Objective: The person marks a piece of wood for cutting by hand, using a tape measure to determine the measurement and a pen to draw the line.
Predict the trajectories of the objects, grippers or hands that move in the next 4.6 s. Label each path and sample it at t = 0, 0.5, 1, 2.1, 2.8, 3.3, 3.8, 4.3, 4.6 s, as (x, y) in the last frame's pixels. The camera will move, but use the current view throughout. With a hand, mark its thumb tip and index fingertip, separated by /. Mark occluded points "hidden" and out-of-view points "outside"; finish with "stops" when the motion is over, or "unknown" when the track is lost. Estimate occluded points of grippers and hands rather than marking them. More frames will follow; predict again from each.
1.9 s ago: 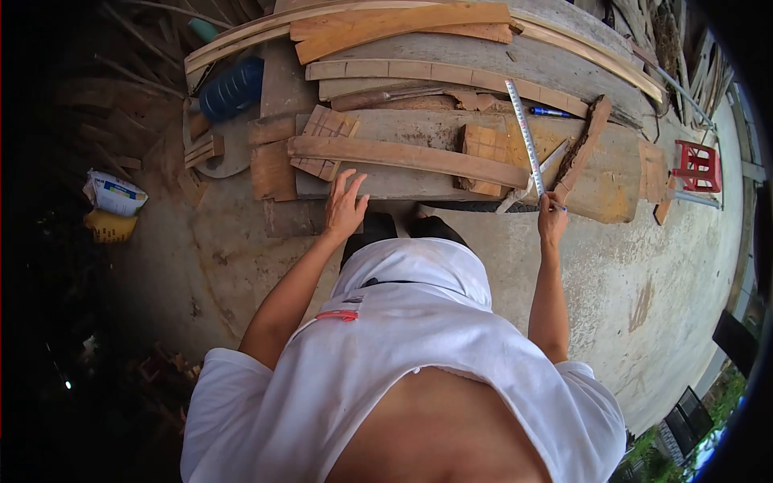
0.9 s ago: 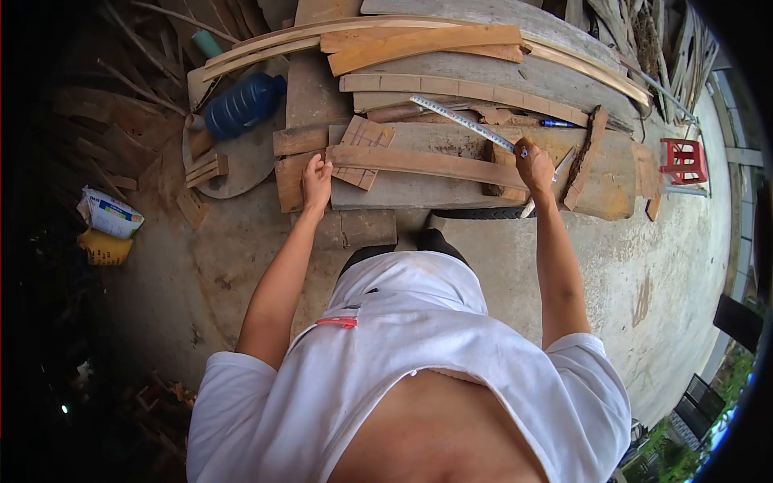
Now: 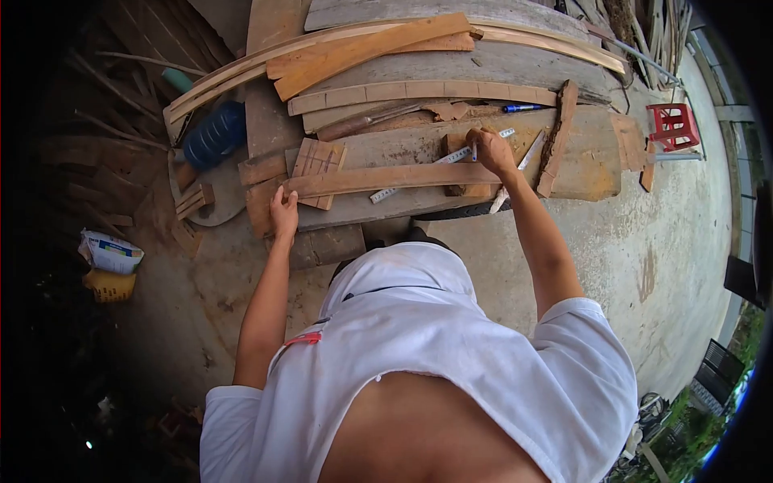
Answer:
white measuring tape strip: (429, 169) (462, 123) (351, 173) (315, 213) (331, 229) (338, 237) stops
blue ballpoint pen: (475, 150) (516, 145) (413, 183) (354, 256) (352, 272) (363, 273) (362, 278) stops
left hand: (294, 191)/(280, 184) (298, 193)/(282, 186) (329, 167)/(341, 163) (291, 175)/(294, 178) (322, 198)/(315, 169) (322, 195)/(316, 165) (322, 199)/(318, 170) stops
right hand: (474, 142)/(471, 140) (509, 131)/(512, 133) (397, 167)/(404, 166) (341, 246)/(347, 244) (344, 263)/(349, 261) (349, 263)/(349, 263) stops

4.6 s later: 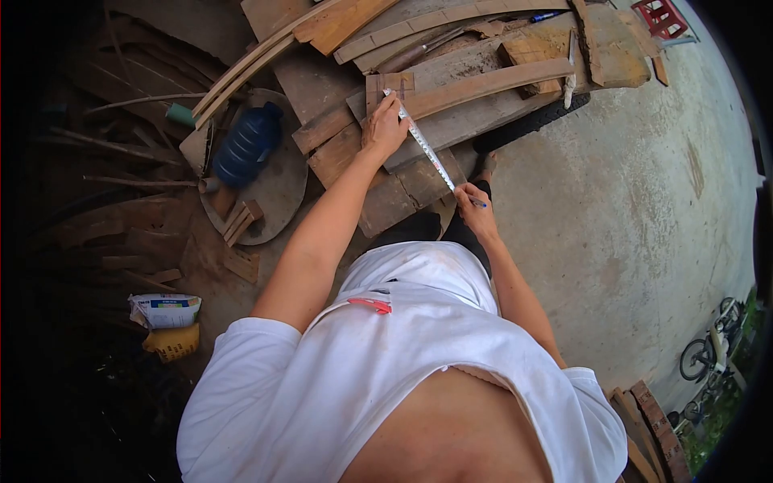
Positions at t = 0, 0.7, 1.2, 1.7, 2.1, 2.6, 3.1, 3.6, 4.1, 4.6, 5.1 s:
blue ballpoint pen: (477, 202) (481, 194) (439, 122) (423, 116) (421, 120) (421, 119) (427, 128) (434, 133) (434, 119) (425, 107) (431, 115)
right hand: (456, 191)/(455, 196) (465, 176)/(465, 183) (421, 112)/(425, 109) (408, 108)/(411, 102) (407, 110)/(413, 107) (407, 110)/(412, 106) (411, 117)/(415, 113) (415, 121)/(419, 118) (417, 116)/(420, 115) (408, 104)/(412, 103) (410, 109)/(415, 109)

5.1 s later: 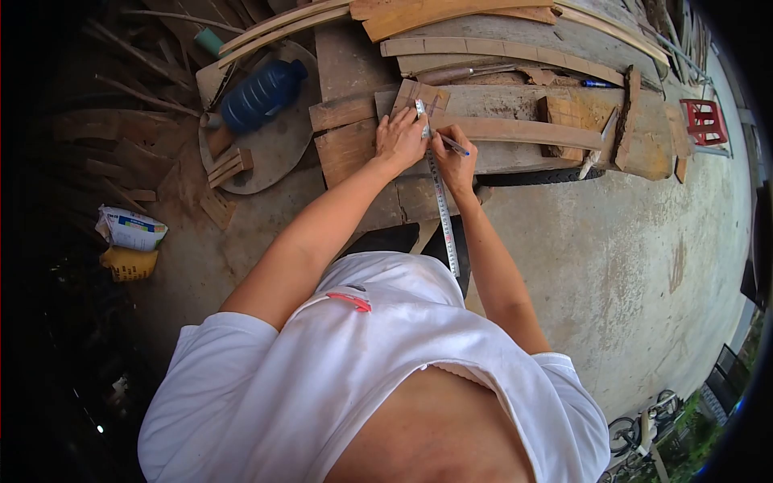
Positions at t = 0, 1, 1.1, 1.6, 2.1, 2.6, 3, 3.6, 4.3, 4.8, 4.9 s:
white measuring tape strip: (438, 186) (439, 186) (439, 186) (438, 185) (439, 186) (479, 185) stops
blue ballpoint pen: (453, 144) (455, 146) (452, 132) (459, 131) (461, 199) (486, 203) (483, 206) (487, 207) (515, 167) (495, 148) (494, 145)
right hand: (435, 132)/(440, 132) (438, 137)/(442, 137) (434, 123)/(438, 125) (439, 119)/(443, 121) (453, 181)/(453, 177) (484, 184)/(480, 183) (482, 186)/(478, 186) (484, 187)/(481, 187) (509, 145)/(504, 142) (488, 130)/(489, 128) (487, 129)/(488, 126)

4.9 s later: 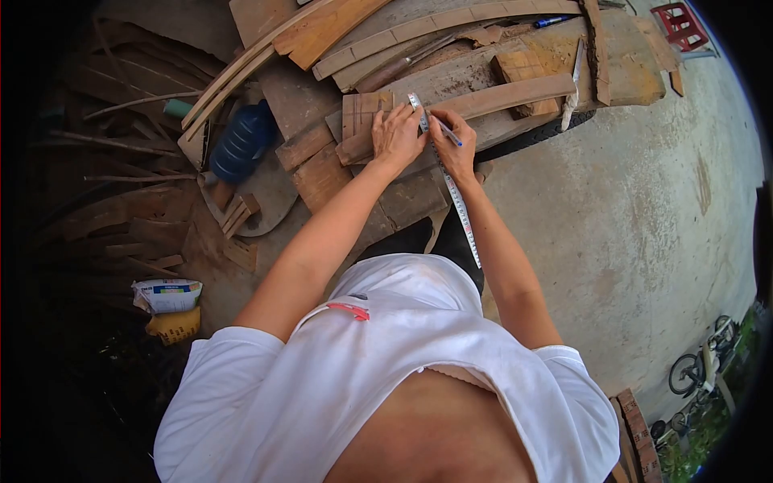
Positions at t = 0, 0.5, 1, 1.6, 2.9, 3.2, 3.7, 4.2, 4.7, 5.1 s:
white measuring tape strip: (449, 180) (450, 182) (449, 179) (451, 181) (449, 179) (449, 179) (450, 180) (449, 179) (479, 165) (487, 159)
blue ballpoint pen: (447, 132) (449, 136) (444, 123) (451, 139) (452, 127) (448, 121) (453, 133) (470, 180) (490, 171) (496, 166)
left hand: (424, 132)/(420, 108) (425, 133)/(421, 108) (424, 132)/(420, 108) (425, 133)/(420, 108) (426, 134)/(420, 109) (426, 135)/(421, 108) (426, 133)/(419, 110) (428, 138)/(419, 110) (467, 120)/(461, 93) (475, 117)/(468, 91)
right hand: (432, 118)/(435, 114) (434, 122)/(436, 118) (429, 111)/(430, 107) (435, 125)/(435, 120) (435, 113)/(435, 110) (431, 109)/(431, 107) (435, 119)/(435, 116) (456, 163)/(455, 160) (479, 153)/(476, 157) (490, 147)/(488, 149)

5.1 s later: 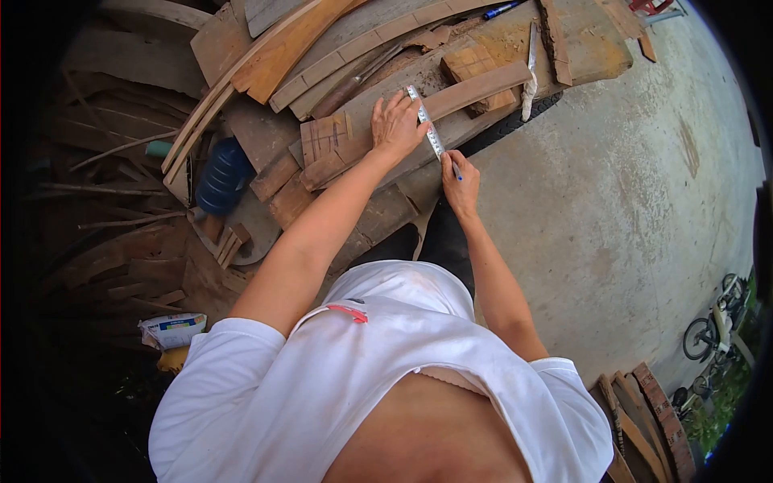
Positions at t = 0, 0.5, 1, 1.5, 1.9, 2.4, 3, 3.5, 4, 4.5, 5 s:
blue ballpoint pen: (455, 170) (460, 167) (476, 139) (451, 118) (451, 128) (446, 122) (446, 118) stops
right hand: (445, 152)/(445, 154) (448, 150)/(449, 156) (459, 118)/(459, 114) (431, 104)/(434, 103) (433, 113)/(436, 111) (428, 108)/(431, 106) (427, 107)/(431, 108) (428, 102)/(432, 104) (427, 100)/(431, 105) (432, 107)/(435, 110) (431, 106)/(435, 110)

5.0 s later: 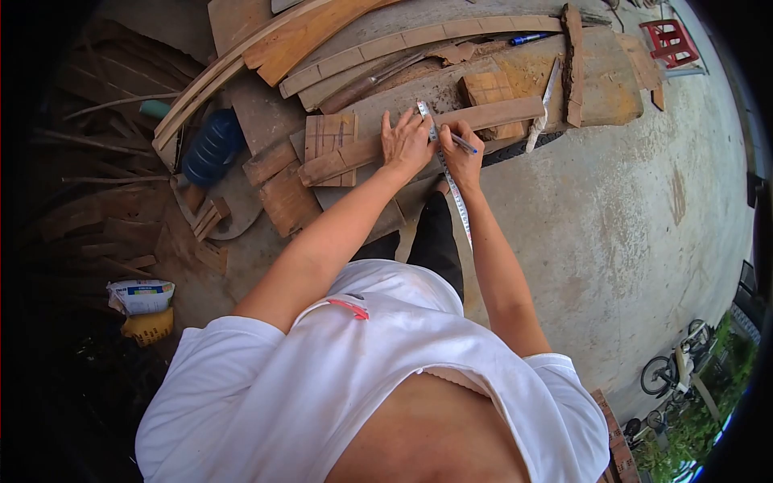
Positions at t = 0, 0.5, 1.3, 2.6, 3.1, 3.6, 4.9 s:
white measuring tape strip: (451, 180) (449, 178) (450, 180) (493, 166) stops
blue ballpoint pen: (461, 142) (460, 142) (458, 134) (502, 173) (507, 166) (498, 171) (520, 135)
left hand: (434, 143)/(429, 118) (433, 143)/(429, 116) (434, 141)/(430, 117) (477, 129)/(468, 104) stops
right hand: (445, 126)/(447, 130) (444, 125)/(447, 129) (440, 117)/(442, 119) (494, 157)/(493, 157) (498, 152)/(499, 154) (494, 156)/(494, 158) (505, 114)/(502, 115)

